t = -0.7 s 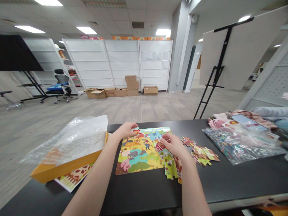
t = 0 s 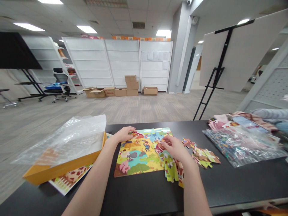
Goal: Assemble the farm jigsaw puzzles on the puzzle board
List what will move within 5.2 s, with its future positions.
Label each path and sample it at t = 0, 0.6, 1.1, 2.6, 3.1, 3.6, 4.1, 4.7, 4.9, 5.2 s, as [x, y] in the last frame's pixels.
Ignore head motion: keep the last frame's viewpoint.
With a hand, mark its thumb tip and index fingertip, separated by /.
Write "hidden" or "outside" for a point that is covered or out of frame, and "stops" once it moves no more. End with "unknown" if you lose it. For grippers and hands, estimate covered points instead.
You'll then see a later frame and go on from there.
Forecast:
red barn door puzzle piece: [159, 149] [158, 150] [158, 149] [158, 146] [154, 156] [139, 146] [137, 151] [138, 155] [138, 148] [142, 141]
left hand: [133, 135]/[136, 134] [137, 134]/[138, 132] [138, 135]/[139, 131] [155, 149]/[155, 143] [150, 160]/[155, 143] [137, 156]/[137, 140] [135, 157]/[137, 147] [133, 159]/[139, 152] [136, 152]/[140, 145] [142, 143]/[145, 140]
right hand: [161, 142]/[161, 142] [163, 142]/[162, 142] [166, 141]/[166, 140] [162, 142]/[162, 144] [151, 144]/[154, 149] [144, 143]/[149, 146] [142, 149]/[146, 151] [143, 152]/[147, 156] [150, 146]/[151, 149] [153, 142]/[153, 144]

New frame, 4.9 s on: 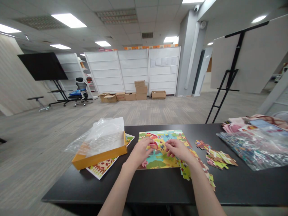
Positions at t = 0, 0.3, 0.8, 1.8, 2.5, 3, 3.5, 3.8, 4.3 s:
red barn door puzzle piece: [154, 146] [156, 140] [155, 139] [156, 139] [155, 137] stops
farmer's head puzzle piece: hidden hidden hidden hidden hidden [183, 142] [184, 142] [172, 143] [160, 145]
left hand: [152, 149]/[155, 144] [157, 142]/[159, 140] [157, 140]/[158, 139] [157, 140]/[159, 139] [170, 149]/[172, 148] [156, 148]/[158, 148] [147, 147]/[149, 146] [157, 148]/[158, 146] [154, 142]/[155, 140]
right hand: [165, 145]/[165, 147] [167, 141]/[167, 143] [167, 142]/[167, 145] [172, 141]/[171, 144] [187, 141]/[186, 142] [180, 146]/[182, 140] [181, 144]/[183, 138] [170, 139]/[172, 134] [161, 140]/[166, 142]

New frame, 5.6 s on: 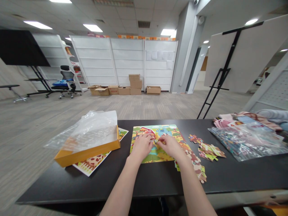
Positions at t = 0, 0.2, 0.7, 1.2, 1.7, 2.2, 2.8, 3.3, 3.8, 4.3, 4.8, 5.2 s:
teal overalls puzzle piece: hidden hidden hidden hidden hidden hidden [168, 138] [156, 145] [158, 145] [164, 133] [159, 145] [155, 144]
bunch of brown-spotted and green puzzle pieces: hidden hidden [196, 169] [196, 169] [195, 165] [195, 157] [174, 146] [150, 155] [153, 160] [138, 155] [115, 165] [114, 165]
left hand: [152, 142]/[154, 139] [152, 142]/[154, 139] [150, 143]/[154, 139] [150, 144]/[156, 138] [149, 143]/[154, 135] [151, 143]/[154, 137] [175, 156]/[170, 136] [156, 151]/[153, 141] [159, 154]/[154, 143] [144, 152]/[144, 142] [117, 157]/[121, 154] [134, 152]/[137, 148]
right hand: [158, 142]/[158, 144] [162, 139]/[161, 140] [180, 136]/[179, 136] [190, 145]/[190, 143] [197, 175]/[196, 162] [194, 161]/[193, 157] [174, 141]/[174, 140] [178, 139]/[180, 139] [177, 139]/[177, 141] [164, 136]/[165, 138] [163, 144]/[160, 138] [158, 144]/[157, 143]

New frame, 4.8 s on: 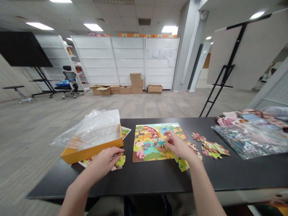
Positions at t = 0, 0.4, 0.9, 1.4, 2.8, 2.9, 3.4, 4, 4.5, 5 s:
bunch of green grass puzzle pieces: [182, 164] [182, 164] [182, 164] [182, 164] [182, 164] [182, 164] [182, 164] [182, 164] [183, 161] [178, 157]
left hand: [120, 155]/[124, 152] [138, 150]/[140, 146] [157, 147]/[158, 142] [156, 148]/[157, 143] [156, 148]/[156, 145] [156, 148]/[156, 144] [155, 147]/[155, 144] [157, 147]/[158, 143] [184, 174]/[181, 159] [175, 161]/[178, 151]
right hand: [166, 142]/[163, 136] [161, 142]/[159, 141] [161, 142]/[157, 141] [159, 143]/[157, 141] [159, 145]/[157, 143] [159, 146]/[156, 143] [158, 146]/[156, 143] [190, 144]/[191, 143] [187, 164]/[184, 155] [178, 157]/[181, 156]

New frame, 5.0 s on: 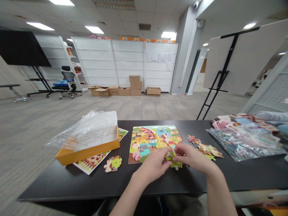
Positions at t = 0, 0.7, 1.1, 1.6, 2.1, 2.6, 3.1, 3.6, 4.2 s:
bunch of green grass puzzle pieces: [173, 159] [137, 158] [155, 171] [166, 171] [164, 174] stops
pink and white cow puzzle piece: hidden hidden hidden [180, 151] [167, 148] [151, 146] [151, 146] [158, 151] [163, 160]
lime green puzzle piece: hidden [177, 158] [176, 156] [183, 147] [176, 144] [196, 144] [198, 147] stops
left hand: [170, 163]/[173, 153] [139, 155]/[137, 152] [158, 167]/[158, 160] [165, 170]/[164, 163] [167, 153]/[165, 143] [150, 146]/[150, 141] [151, 147]/[151, 142] [156, 151]/[157, 146] [159, 159]/[161, 154]
right hand: [173, 159]/[177, 158] [176, 155]/[175, 147] [179, 162]/[176, 152] [181, 147]/[186, 150] [172, 142]/[176, 146] [199, 143]/[198, 141] [201, 145]/[202, 144] [171, 153]/[174, 147] [174, 153]/[174, 148]

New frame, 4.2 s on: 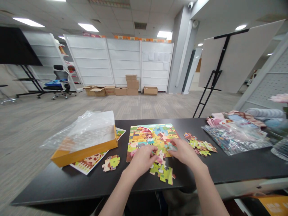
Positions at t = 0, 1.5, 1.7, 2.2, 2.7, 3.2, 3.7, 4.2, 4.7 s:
tan and brown puzzle piece: hidden hidden hidden hidden hidden hidden [185, 150] [185, 148] [183, 142]
left hand: [157, 156]/[159, 151] [135, 136]/[136, 130] [132, 128]/[133, 124] [132, 130]/[135, 128] [132, 130]/[136, 129] [135, 129]/[137, 129] [137, 130]/[137, 129] [141, 131]/[138, 128] [144, 128]/[146, 124]
right hand: [171, 150]/[171, 145] [159, 128]/[156, 132] [163, 125]/[156, 132] [168, 124]/[158, 132] [169, 126]/[159, 134] [178, 127]/[175, 132] [190, 137]/[188, 137] [183, 147]/[184, 143] [180, 142]/[181, 136]

